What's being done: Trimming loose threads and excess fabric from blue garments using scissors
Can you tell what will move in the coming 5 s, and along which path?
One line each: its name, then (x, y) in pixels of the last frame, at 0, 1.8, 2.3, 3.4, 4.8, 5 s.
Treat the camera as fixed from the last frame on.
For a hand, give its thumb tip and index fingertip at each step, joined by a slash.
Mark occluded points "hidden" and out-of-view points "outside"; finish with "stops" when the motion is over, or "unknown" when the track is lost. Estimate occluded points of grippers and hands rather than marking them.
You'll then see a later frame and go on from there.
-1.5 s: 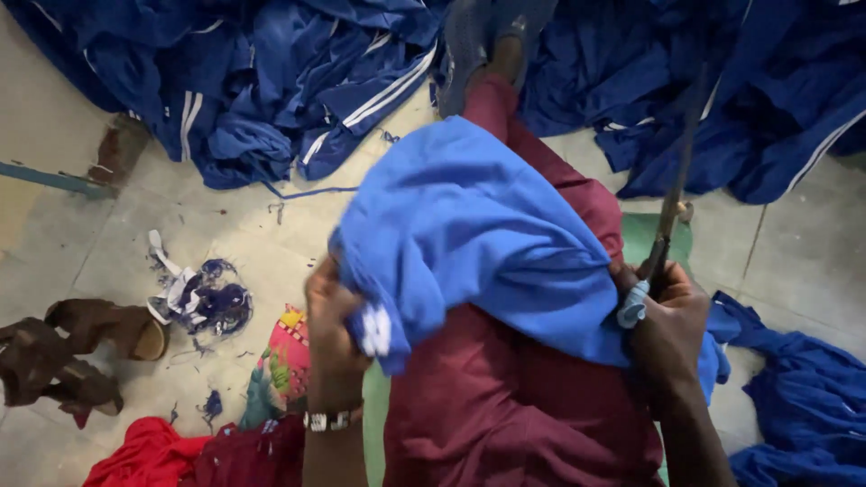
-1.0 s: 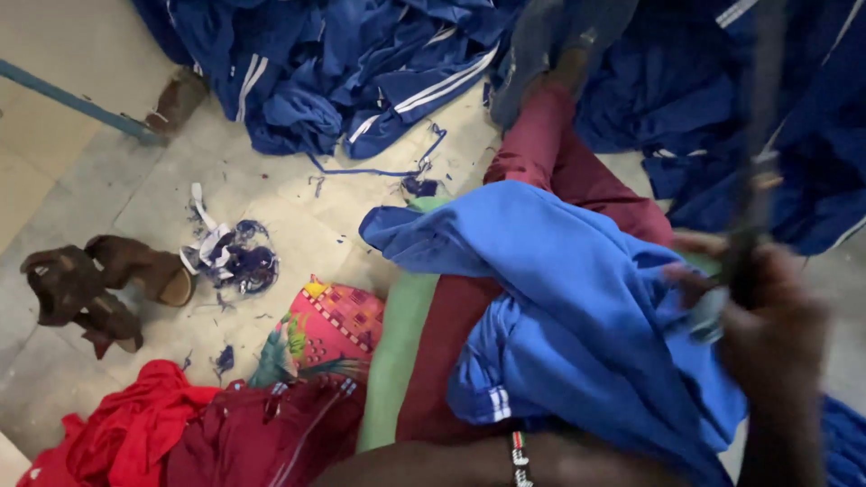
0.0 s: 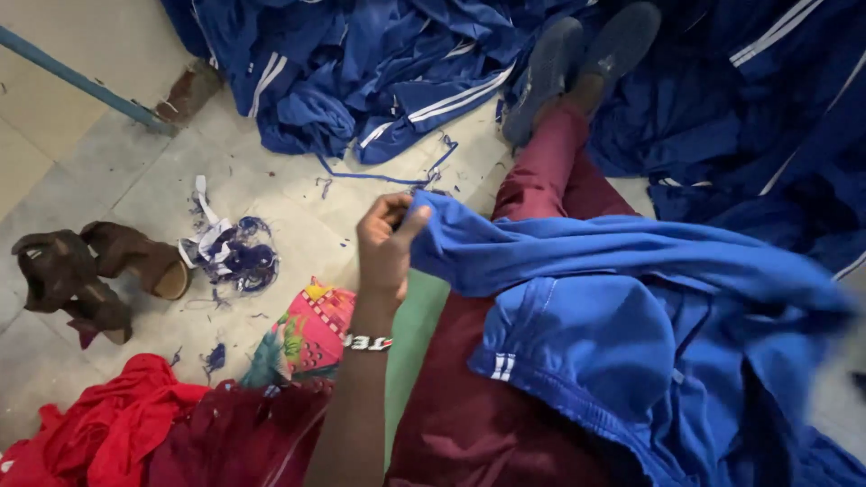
large metal scissors: hidden hidden (626, 239) (665, 217) (570, 315) (563, 313)
blue track pants: (643, 331) hidden (643, 294) (633, 303) (650, 303) (643, 303)
left hand: (431, 211)/(414, 202) (409, 238)/(410, 207) (408, 212)/(415, 205) (421, 258)/(422, 244) (496, 256)/(491, 231) (522, 259)/(523, 245)

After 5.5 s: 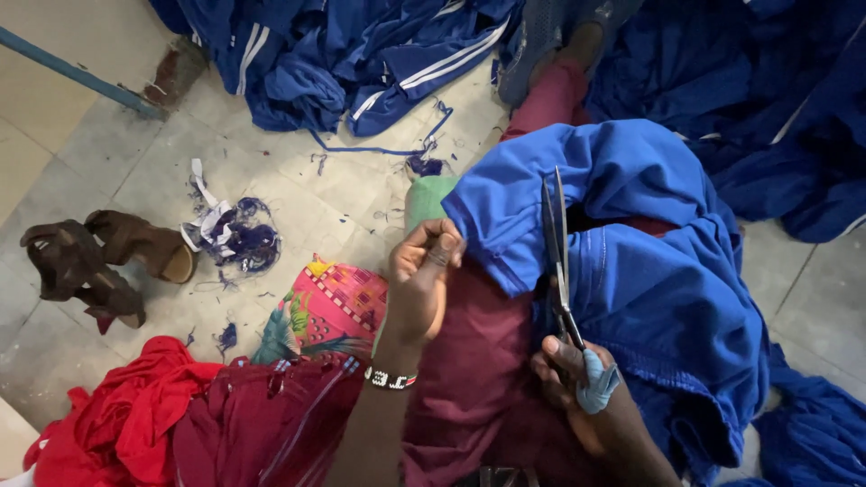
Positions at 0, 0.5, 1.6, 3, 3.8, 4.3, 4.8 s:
large metal scissors: (562, 284) (561, 289) (605, 344) (571, 268) (614, 273) (534, 297) (541, 292)
left hand: (456, 242)/(457, 235) (438, 274)/(442, 272) (204, 341)/(213, 347) (504, 240)/(513, 249) (508, 237)/(525, 214) (464, 238)/(450, 254) (498, 277)/(508, 269)
right hand: (551, 339)/(560, 360) (551, 347)/(556, 370) (609, 420)/(611, 427) (572, 320)/(573, 336) (586, 346)/(592, 343) (533, 358)/(545, 372) (548, 350)/(562, 368)

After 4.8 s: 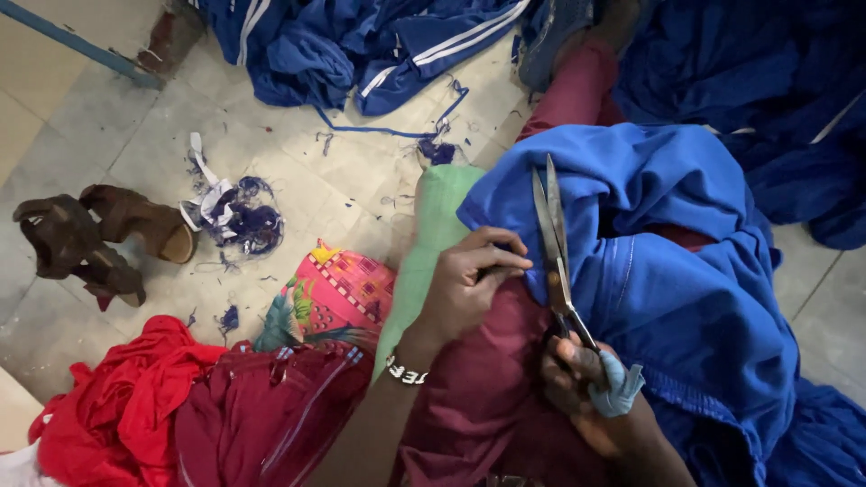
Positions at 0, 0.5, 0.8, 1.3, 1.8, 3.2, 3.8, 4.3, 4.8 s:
large metal scissors: (560, 287) (560, 287) (570, 310) (573, 364) (564, 359) hidden hidden (588, 346) (567, 343)
left hand: (517, 271)/(528, 264) (493, 279)/(509, 239) (501, 260)/(509, 251) (502, 264)/(501, 255) (488, 266)/(490, 261) (525, 238)/(523, 228) (511, 231)/(516, 225) (492, 238)/(494, 231) (489, 243)/(490, 239)
right hand: (566, 348)/(579, 367) (565, 348)/(570, 363) (578, 377)/(578, 377) (596, 443)/(609, 455) (581, 444)/(592, 439) unknown

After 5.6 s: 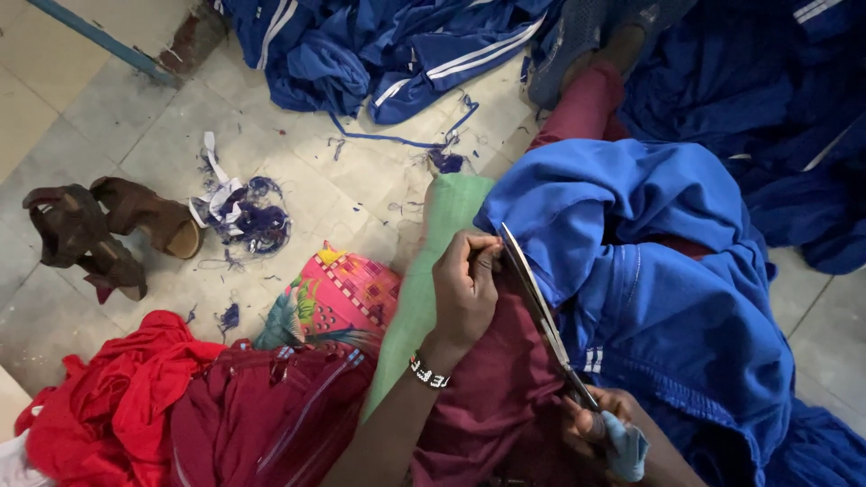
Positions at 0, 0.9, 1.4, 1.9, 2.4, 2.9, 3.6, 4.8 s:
large metal scissors: (555, 341) (571, 337) (569, 337) (566, 338) (554, 341) (561, 223) (583, 227) (634, 152)
left hand: (498, 247)/(499, 247) (301, 168)/(310, 166) (490, 211)/(487, 212) (460, 219)/(448, 230) (312, 210)/(316, 217) (454, 224)/(469, 202) (393, 195)/(392, 186) (510, 241)/(538, 205)
right hand: (575, 419)/(579, 421) (590, 416)/(580, 415) (585, 410)/(579, 417) (582, 410)/(579, 418) (570, 416)/(572, 417) (527, 293)/(564, 283) (540, 296)/(564, 281) (577, 201)/(596, 210)

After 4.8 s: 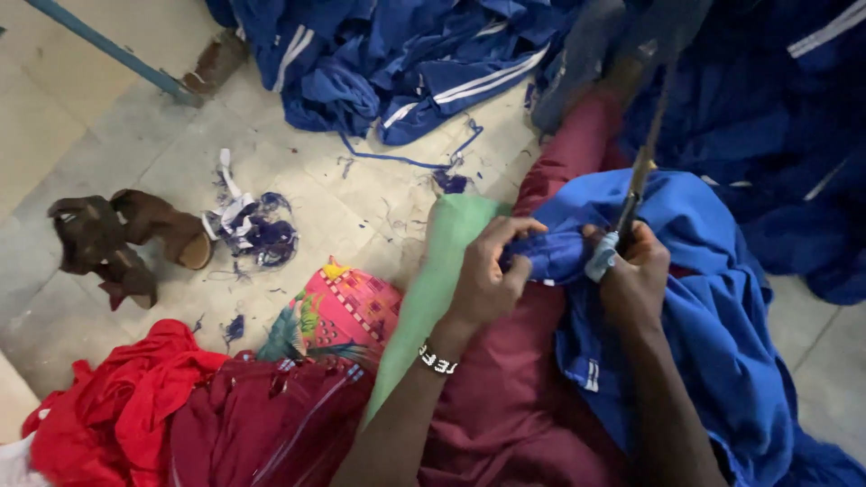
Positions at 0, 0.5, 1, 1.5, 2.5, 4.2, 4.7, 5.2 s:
large metal scissors: (639, 183) (645, 176) (655, 218) (589, 365) (610, 359) hidden hidden (591, 358)
left hand: (519, 263)/(547, 229) (527, 237)/(546, 239) (533, 248)/(539, 240) (529, 250)/(535, 244) (583, 254)/(579, 233) (560, 255)/(560, 235) (540, 239)/(542, 240) (553, 249)/(554, 239)
right hand: (585, 228)/(603, 237) (589, 225)/(608, 236) (612, 271)/(660, 274) (620, 450)/(609, 450) (641, 446)/(618, 453) unknown

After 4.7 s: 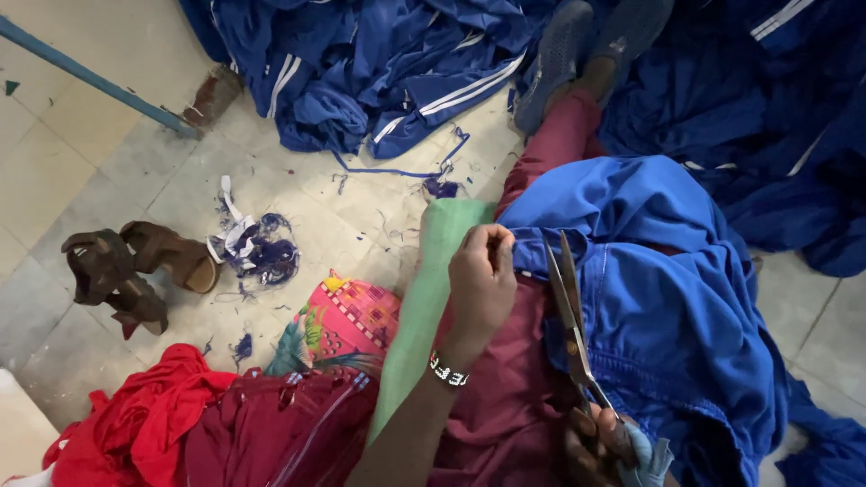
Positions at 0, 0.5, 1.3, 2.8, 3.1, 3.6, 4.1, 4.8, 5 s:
large metal scissors: hidden (576, 353) (551, 360) (572, 341) (616, 185) (592, 291) (616, 291) (587, 343) (585, 333)
blue track pants: (656, 287) (655, 292) (649, 288) (645, 293) (664, 287) (649, 280) (640, 280) stops
left hand: (509, 241)/(511, 242) (522, 249)/(522, 240) (498, 242)/(502, 243) (454, 240)/(462, 240) (444, 233)/(454, 248) (491, 229)/(499, 230) (493, 281)/(497, 254) (514, 292)/(523, 286) (523, 302)/(530, 291)

